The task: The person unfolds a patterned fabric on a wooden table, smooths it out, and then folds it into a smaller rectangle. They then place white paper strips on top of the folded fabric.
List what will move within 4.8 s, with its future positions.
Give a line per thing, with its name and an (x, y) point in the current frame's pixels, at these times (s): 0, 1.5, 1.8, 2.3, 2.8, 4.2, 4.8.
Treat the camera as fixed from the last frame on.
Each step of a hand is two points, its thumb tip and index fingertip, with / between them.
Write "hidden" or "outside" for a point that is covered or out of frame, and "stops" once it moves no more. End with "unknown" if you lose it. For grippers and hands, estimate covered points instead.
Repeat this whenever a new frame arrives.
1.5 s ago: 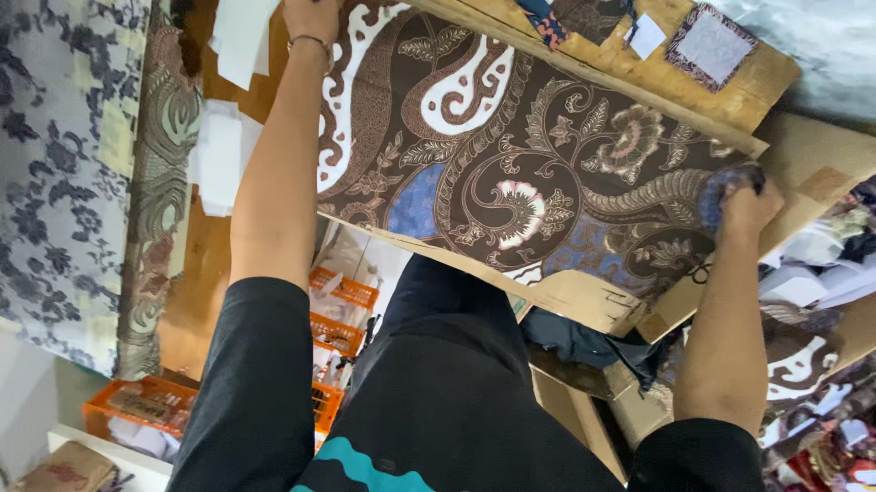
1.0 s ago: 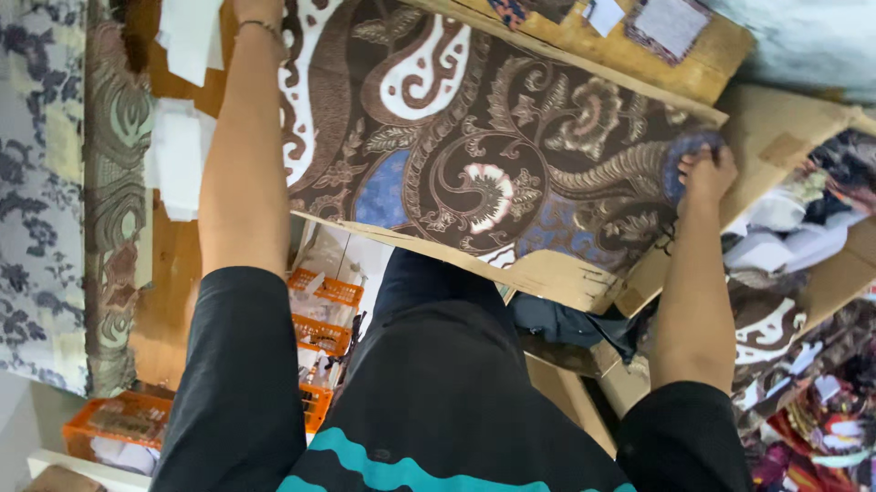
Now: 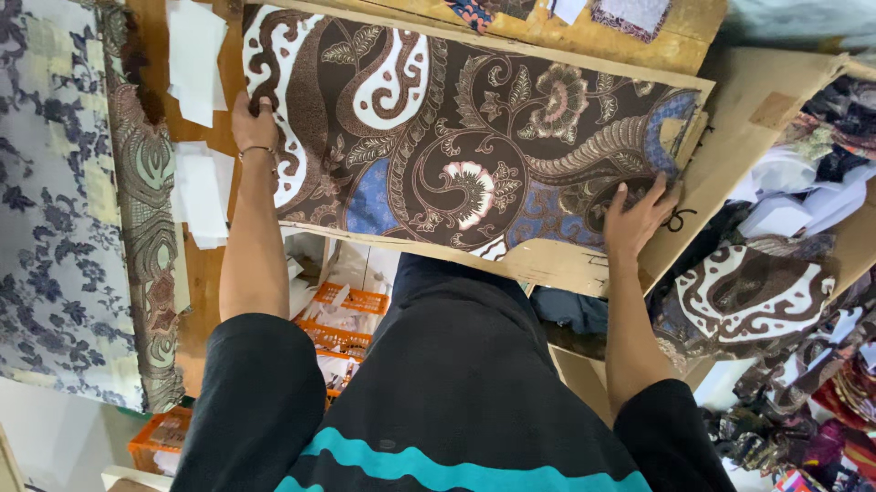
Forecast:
brown paisley batik fabric: (465, 144) (532, 125) stops
left hand: (265, 96)/(250, 89) (422, 303)/(416, 309) (435, 350)/(428, 350) (475, 347)/(448, 352) (455, 304)/(429, 312) (418, 256)/(406, 258) (420, 259)/(407, 261)
right hand: (622, 188)/(662, 174) (543, 193)/(545, 177) (479, 297)/(473, 290) (467, 261)/(467, 256) (361, 158)/(367, 148) (349, 137)/(351, 132) (338, 164)/(338, 162)

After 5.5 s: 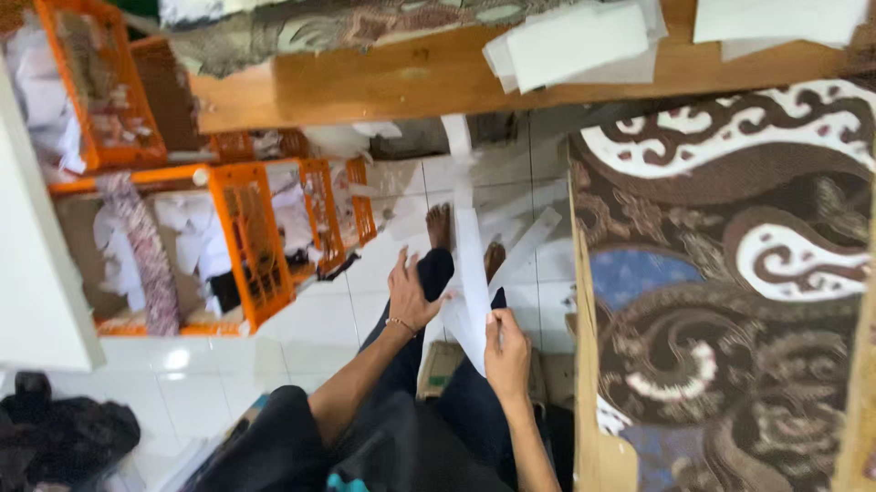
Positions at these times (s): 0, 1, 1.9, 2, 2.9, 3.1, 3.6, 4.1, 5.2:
brown paisley batik fabric: (725, 314) (725, 314) (725, 314) (725, 314) (748, 285) (761, 281) (762, 285) (753, 280) (727, 314)
long white paper strip: (469, 267) (653, 357) (578, 332) (581, 339) (576, 312) stops
long white paper strip: (469, 267) (657, 378) (590, 337) (594, 343) (594, 316) stops
long white paper strip: (469, 267) (615, 487) (592, 324) (598, 330) (601, 301) stops
left hand: (453, 296)/(418, 258) (598, 308)/(591, 286) (604, 164)/(597, 149) (637, 159)/(636, 142) unknown
right hand: (489, 318)/(488, 322) outside outside outside (814, 275)/(851, 274) (821, 270)/(864, 265) (822, 251)/(870, 239) (794, 254)/(853, 237) (774, 336)/(809, 338)

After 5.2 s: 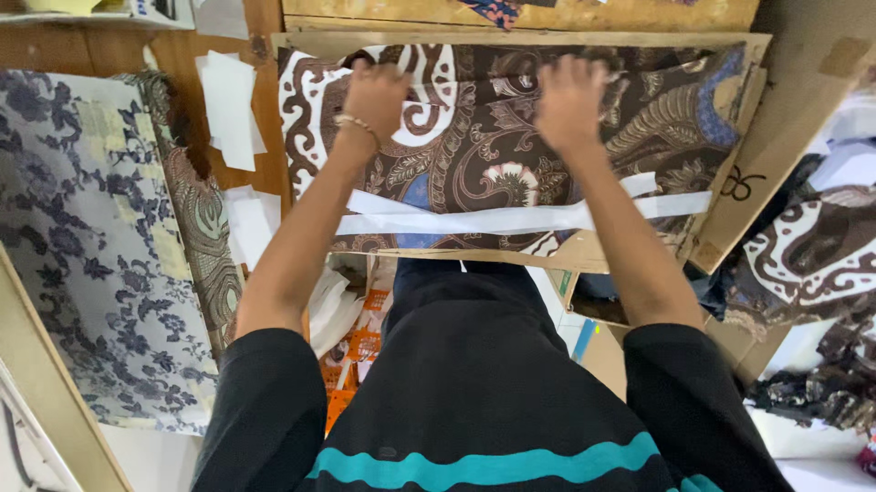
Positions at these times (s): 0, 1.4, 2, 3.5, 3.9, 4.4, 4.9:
brown paisley batik fabric: (506, 148) (511, 156) (515, 165) stops
long white paper strip: (513, 219) (513, 219) (508, 224) (565, 141) (517, 95) (524, 65) (500, 70)
left hand: (396, 101)/(403, 80) (320, 154)/(326, 133) (384, 189)/(378, 179) (357, 169)/(365, 181) (323, 101)/(318, 104) (301, 76)/(289, 67) (285, 69)/(276, 63)
right hand: (543, 99)/(550, 71) (730, 136)/(736, 129) (626, 241)/(628, 211) (788, 196)/(780, 159) (730, 100)/(726, 96) (718, 43)/(724, 38) (695, 17)/(690, 15)

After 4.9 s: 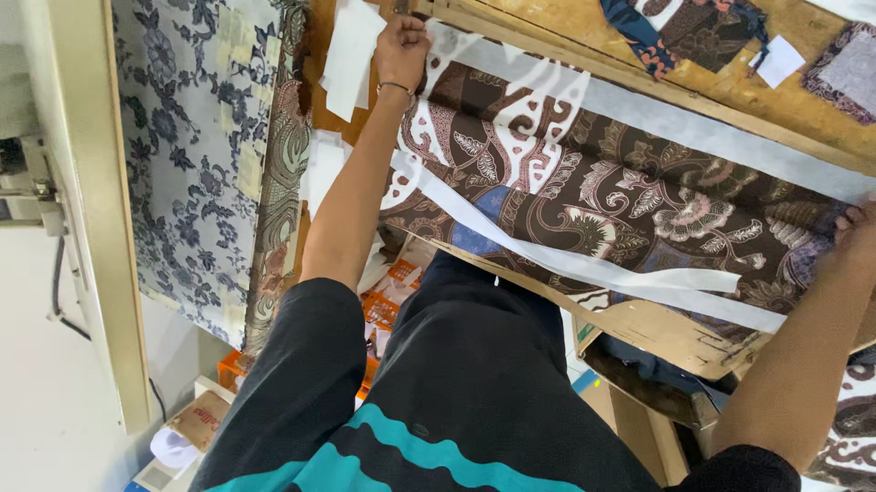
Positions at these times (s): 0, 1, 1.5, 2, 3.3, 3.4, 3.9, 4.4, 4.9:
long white paper strip: (637, 116) (654, 129) (663, 239) (586, 390) (535, 341) (535, 341) (554, 369) stops
long white paper strip: (575, 267) (575, 267) (575, 267) (575, 267) (575, 267) (575, 267) (578, 290) (581, 289) (569, 264)
long white paper strip: (554, 260) (554, 260) (554, 260) (554, 260) (554, 260) (554, 260) (561, 286) (558, 292) (552, 276)
left hand: (426, 37)/(420, 28) (417, 51)/(412, 36) (425, 125)/(429, 113) (409, 279)/(413, 279) (398, 238)/(394, 232) (398, 239)/(395, 232) (462, 266)/(479, 248) (466, 273)/(470, 262) (466, 281)/(466, 269)
right hand: outside outside outside outside (728, 378)/(731, 393) (722, 379)/(728, 389) (623, 335)/(638, 324) (523, 297)/(526, 285) (574, 293)/(581, 270)

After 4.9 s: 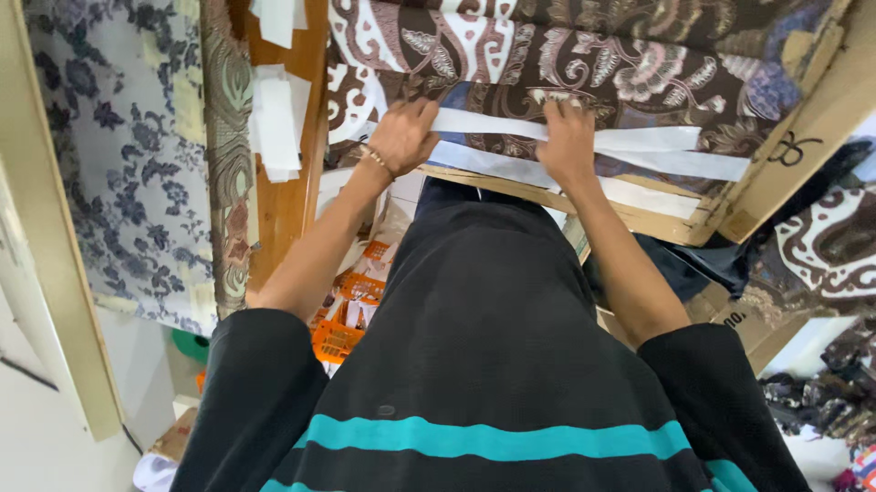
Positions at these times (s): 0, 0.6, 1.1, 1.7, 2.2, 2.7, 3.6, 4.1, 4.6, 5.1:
long white paper strip: (534, 131) (555, 154) (534, 161) (559, 123) (561, 116) (505, 140) (472, 147) (472, 135) (464, 132) (503, 122)
long white paper strip: (520, 128) (580, 158) (591, 168) (586, 200) stops
left hand: (433, 134)/(431, 117) (403, 152)/(407, 143) (388, 151)/(390, 143) (396, 128)/(362, 130) (342, 69)/(326, 67) (325, 77)/(325, 62) (332, 86)/(342, 88) (335, 66)/(338, 70) (325, 76)/(331, 78) (313, 77)/(311, 81)
right hand: (545, 138)/(548, 108) (682, 173)/(689, 158) (647, 199)/(669, 168) (724, 175)/(728, 172) (797, 173)/(803, 172) (788, 217)/(789, 210) (736, 235)/(729, 230) (722, 230)/(721, 231) (715, 223)/(708, 220) (744, 170)/(747, 170)

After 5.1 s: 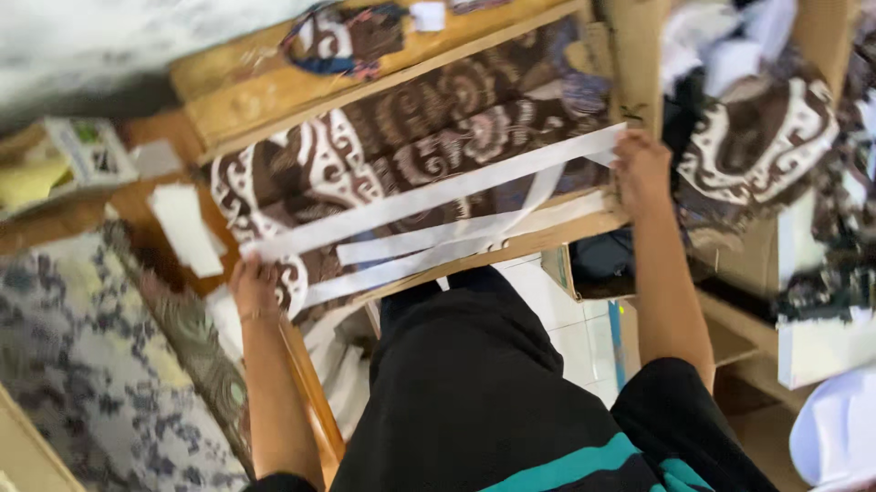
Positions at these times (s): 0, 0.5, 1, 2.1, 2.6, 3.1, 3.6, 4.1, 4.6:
long white paper strip: (431, 195) (432, 150) (403, 145) (417, 138) (404, 138) (399, 138) (420, 128) (408, 136) (405, 138)
left hand: (253, 255)/(253, 258) (263, 220)/(259, 214) (252, 194)/(254, 196) (248, 198)/(247, 196) (244, 203)/(241, 199) (236, 196)/(236, 197) (240, 200)/(236, 196) (239, 196)/(240, 200) (233, 196)/(234, 199)
right hand: (620, 141)/(623, 139) (604, 89)/(610, 77) (573, 72)/(581, 57) (604, 70)/(608, 63) (608, 70)/(603, 67) (599, 67)/(602, 68) (608, 67)/(607, 60) (607, 70)/(607, 70) (601, 64)/(606, 69)

